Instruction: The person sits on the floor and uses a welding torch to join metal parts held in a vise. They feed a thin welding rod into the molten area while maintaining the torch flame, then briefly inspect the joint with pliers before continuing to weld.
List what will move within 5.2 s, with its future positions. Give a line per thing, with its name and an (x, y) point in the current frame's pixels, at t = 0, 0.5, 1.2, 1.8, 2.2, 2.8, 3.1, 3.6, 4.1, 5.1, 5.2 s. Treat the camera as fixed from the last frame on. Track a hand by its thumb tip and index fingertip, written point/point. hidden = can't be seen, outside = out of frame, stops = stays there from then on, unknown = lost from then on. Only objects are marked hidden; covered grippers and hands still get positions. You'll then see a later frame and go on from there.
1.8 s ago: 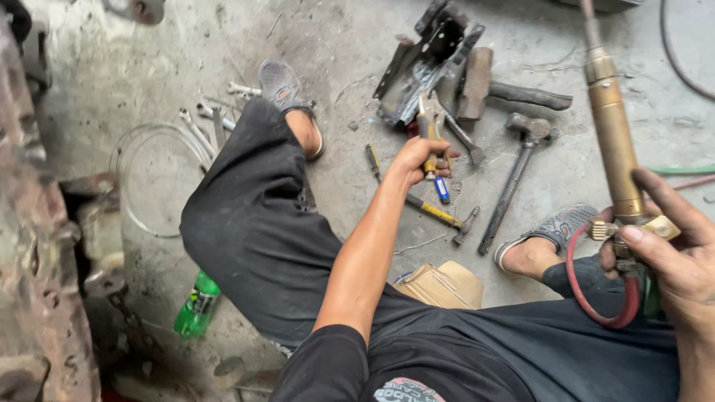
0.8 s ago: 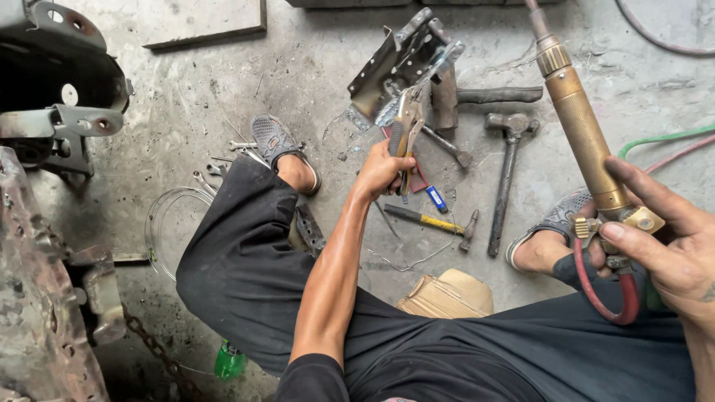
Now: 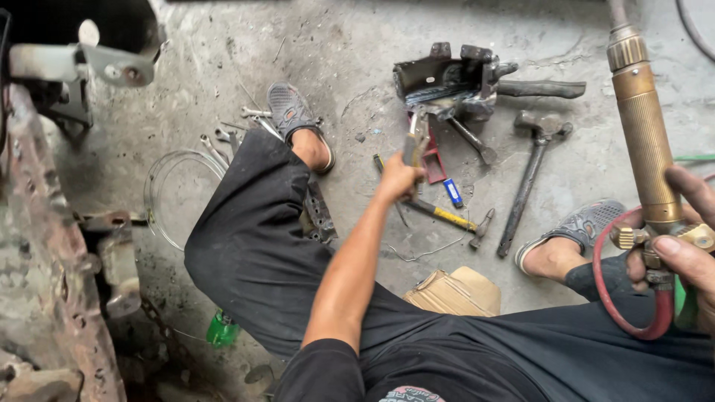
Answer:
brass welding torch: (643, 132) (654, 114) (648, 110) (648, 126) (641, 141) (643, 142) (636, 137) (687, 102) (712, 82) (678, 167) (686, 197)
yellow-handled locking pliers: (416, 143) (437, 141) (447, 136) (439, 117) (455, 110) (392, 142) (415, 152) (433, 154) (436, 160) (502, 208) (505, 206)
dark metal bracket: (449, 83) (432, 79) (415, 81) (434, 55) (494, 37) (462, 80) (451, 90) (435, 103) (428, 108) (431, 119) (431, 119)
left hand: (423, 169)/(417, 161) (455, 162)/(447, 156) (468, 144)/(469, 144) (449, 144)/(444, 144) (453, 143)/(448, 137) (395, 164)/(391, 158) (424, 173)/(423, 176) (450, 177)/(444, 170) (449, 177)/(447, 178) (522, 227)/(517, 234) (526, 225)/(520, 231)
right hand: (665, 241)/(685, 191) (683, 215)/(706, 173) (672, 208)/(688, 158) (666, 229)/(681, 168) (647, 251)/(658, 183) (646, 257)/(664, 189) (654, 241)/(671, 183) (700, 209)/outside outside/(701, 198) (685, 264)/(662, 238) (674, 264)/(656, 241)

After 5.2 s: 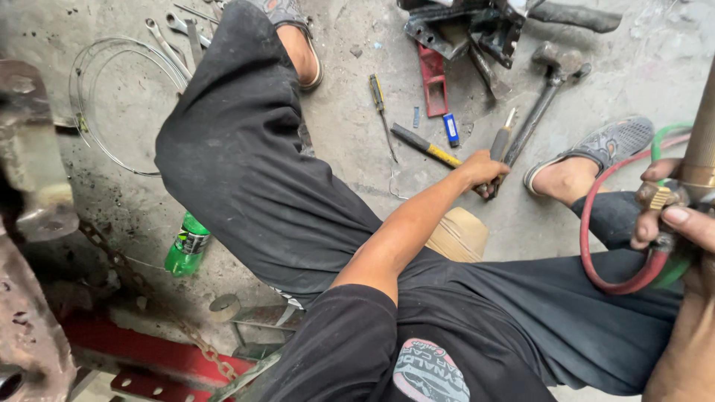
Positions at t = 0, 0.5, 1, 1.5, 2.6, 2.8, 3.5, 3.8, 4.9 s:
brass welding torch: (702, 151) (642, 235) (624, 151) (580, 118) (503, 87) (506, 87) (507, 82) (508, 82) (509, 89)
yellow-handled locking pliers: (500, 145) (480, 133) stops
thin bent welding rod: (398, 195) (402, 193) (407, 194) (386, 93) (355, 93) (355, 94) (391, 94) (395, 89) (396, 91)
left hand: (514, 168)/(506, 173) (383, 165)/(381, 163) (384, 181)/(381, 176) (356, 104)/(357, 99) (386, 94)/(380, 73) (390, 95)/(385, 75) (421, 82)/(426, 83) (426, 82)/(431, 82) (426, 91)/(435, 93)
right hand: (668, 216)/(652, 193) (624, 244)/(610, 213) (624, 258)/(608, 220) (592, 224)/(604, 149) (485, 150)/(501, 116) (491, 145)/(504, 112) (492, 136)/(504, 106) stops

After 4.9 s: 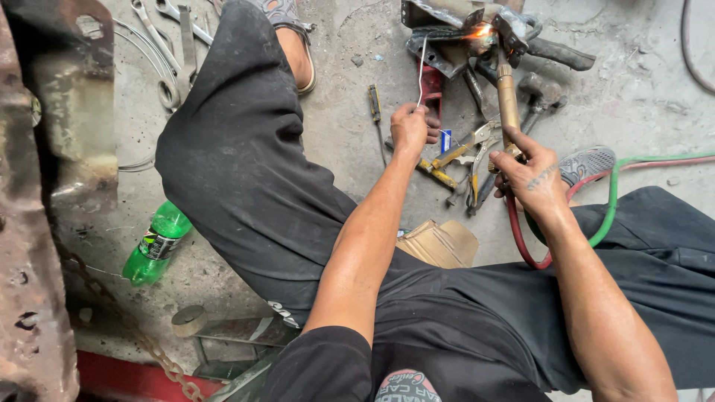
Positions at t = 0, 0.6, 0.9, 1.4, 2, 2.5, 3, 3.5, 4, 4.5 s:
thin bent welding rod: (420, 98) (441, 100) stops
left hand: (422, 105)/(430, 108) (441, 106)/(448, 106) stops

